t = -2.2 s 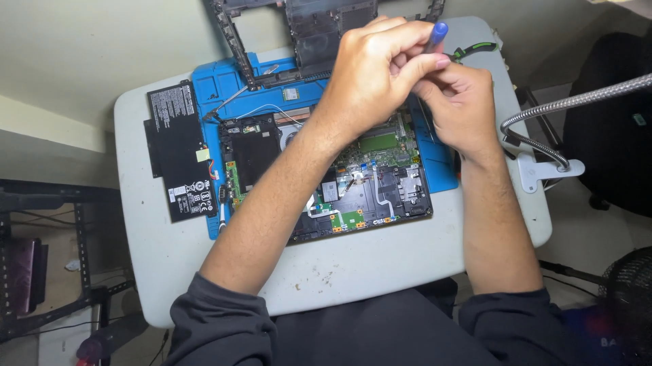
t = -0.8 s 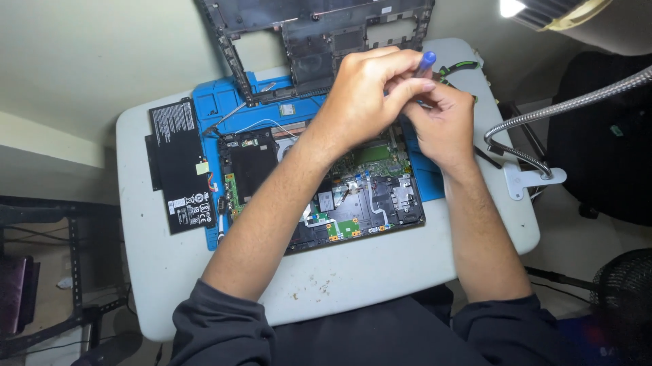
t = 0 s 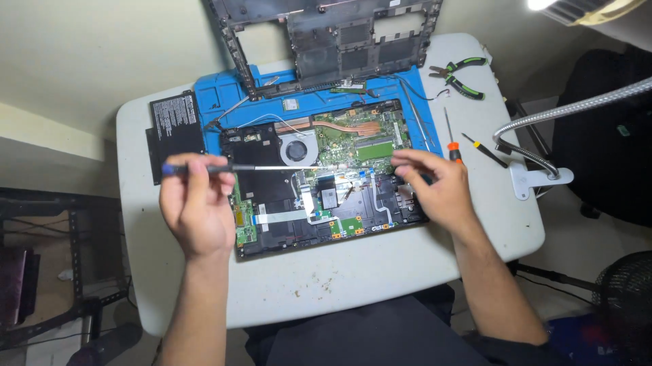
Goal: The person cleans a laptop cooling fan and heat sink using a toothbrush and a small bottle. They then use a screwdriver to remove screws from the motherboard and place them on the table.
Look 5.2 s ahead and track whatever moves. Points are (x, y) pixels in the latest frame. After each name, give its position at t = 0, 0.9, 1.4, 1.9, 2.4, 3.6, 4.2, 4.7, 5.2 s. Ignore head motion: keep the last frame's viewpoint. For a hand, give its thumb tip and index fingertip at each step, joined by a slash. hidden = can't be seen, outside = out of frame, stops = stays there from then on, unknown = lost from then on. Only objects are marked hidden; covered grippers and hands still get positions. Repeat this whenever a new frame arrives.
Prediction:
long black screwdriver with blue cap: (255, 168) (268, 231) (297, 257) (299, 270) (292, 249) (282, 264) (286, 273) (282, 275) (282, 270)
left hand: (193, 161)/(205, 161) (190, 235)/(203, 239) (265, 274)/(258, 263) (272, 280)/(277, 267) (263, 267)/(260, 261) (258, 275)/(253, 270) (262, 285)/(252, 284) (261, 283)/(251, 285) (255, 283)/(247, 283)
right hand: (395, 168)/(392, 155) (350, 220)/(353, 215) (371, 244)/(372, 237) (375, 258)/(376, 255) (365, 225)/(367, 213) (334, 234)/(330, 232) (348, 242)/(342, 241) (342, 242)/(340, 241) (386, 236)/(387, 234)

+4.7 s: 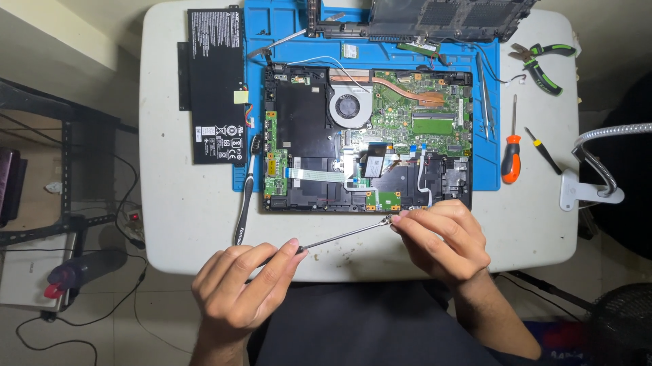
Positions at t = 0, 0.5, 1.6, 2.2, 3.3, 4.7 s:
long black screwdriver with blue cap: (328, 241) (327, 235) (322, 238) (308, 231) (281, 135) (361, 89)
left hand: (303, 244)/(294, 244) (295, 242)/(289, 241) (288, 245)/(282, 242) (263, 253)/(233, 237) (254, 129)/(244, 131) (366, 73)/(354, 78)
right hand: (399, 219)/(397, 217) (451, 222)/(447, 220) (433, 206)/(428, 207) (420, 191)/(414, 189) (367, 165)/(383, 128) (367, 162)/(374, 125)

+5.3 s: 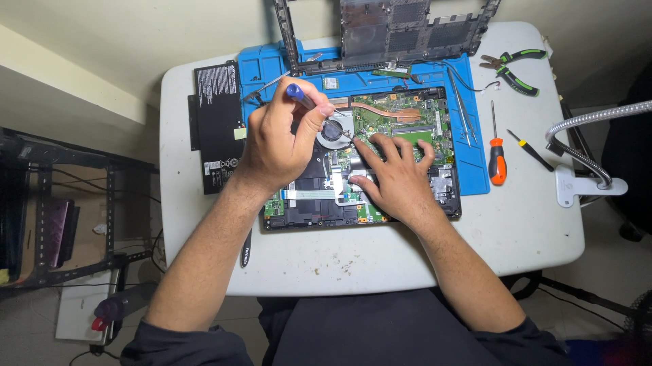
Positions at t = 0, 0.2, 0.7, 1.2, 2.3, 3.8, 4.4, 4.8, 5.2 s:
long black screwdriver with blue cap: (320, 113) (321, 112) (318, 112) (319, 110) (353, 90) (361, 90) (362, 93) (362, 89) (365, 84)
left hand: (324, 102)/(317, 105) (327, 101)/(320, 105) (322, 103)/(315, 106) (324, 102)/(319, 105) (373, 86)/(359, 80) (350, 87)/(369, 60) (378, 107)/(372, 71) (357, 94)/(368, 66) (362, 89)/(371, 59)
right hand: (355, 178)/(356, 142) (354, 179)/(356, 144) (355, 178)/(357, 143) (355, 178)/(356, 143) (356, 112)/(350, 110) (349, 107)/(348, 95) (345, 111)/(382, 107) (348, 107)/(360, 96) (362, 102)/(353, 96)

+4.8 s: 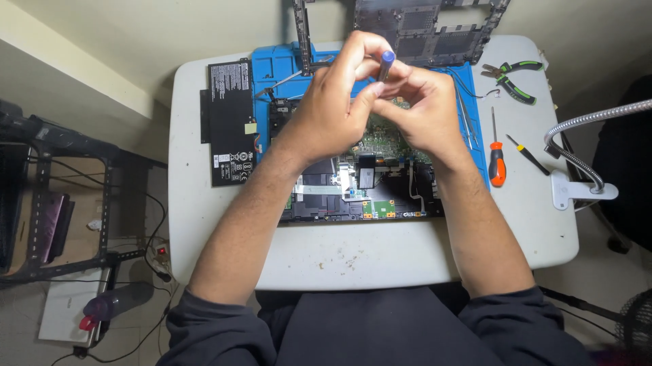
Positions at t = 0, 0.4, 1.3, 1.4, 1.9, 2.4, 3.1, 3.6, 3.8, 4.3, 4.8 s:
long black screwdriver with blue cap: (379, 85) (381, 81) (383, 81) (380, 77) (284, 155) (285, 190) (284, 207) (291, 216) (296, 215) (304, 207) (287, 210)
left hand: (376, 89)/(389, 62) (380, 86)/(391, 56) (388, 77)/(385, 83) (389, 79)/(384, 77) (211, 143)/(219, 146) (229, 187)/(220, 192) (245, 221)/(223, 218) (263, 233)/(238, 229) (268, 231)/(244, 227) (277, 218)/(258, 219) (226, 225)/(211, 223)
right hand: (362, 104)/(375, 94) (376, 100)/(367, 94) (369, 97)/(370, 102) (370, 95)/(369, 102) (382, 158)/(377, 152) (375, 180)/(371, 176) (382, 183)/(380, 179) (381, 191)/(374, 187) (389, 189)/(369, 191) (386, 178)/(380, 184) (403, 172)/(402, 175)

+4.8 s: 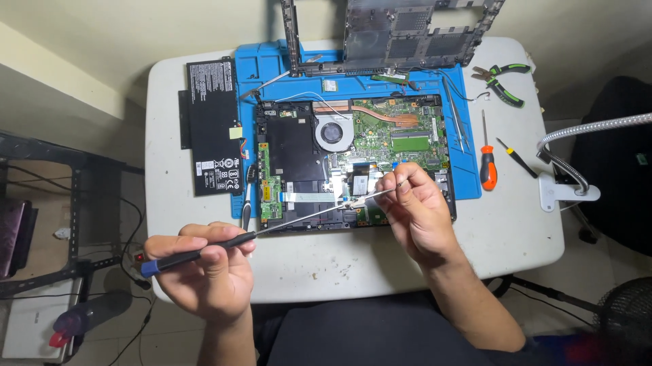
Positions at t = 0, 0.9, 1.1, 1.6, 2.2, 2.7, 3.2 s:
long black screwdriver with blue cap: (280, 226) (282, 232) (278, 227) (263, 210) (261, 101) (278, 93) (283, 92)
left hand: (214, 248)/(197, 245) (241, 256)/(215, 257) (236, 252)/(212, 253) (215, 235)/(192, 235) (241, 82)/(246, 85) (271, 73)/(272, 76) (277, 71)/(278, 73)
right hand: (400, 181)/(399, 184) (393, 181)/(388, 179) (387, 174)/(382, 171) (389, 160)/(369, 158) (319, 185)/(327, 141) stops

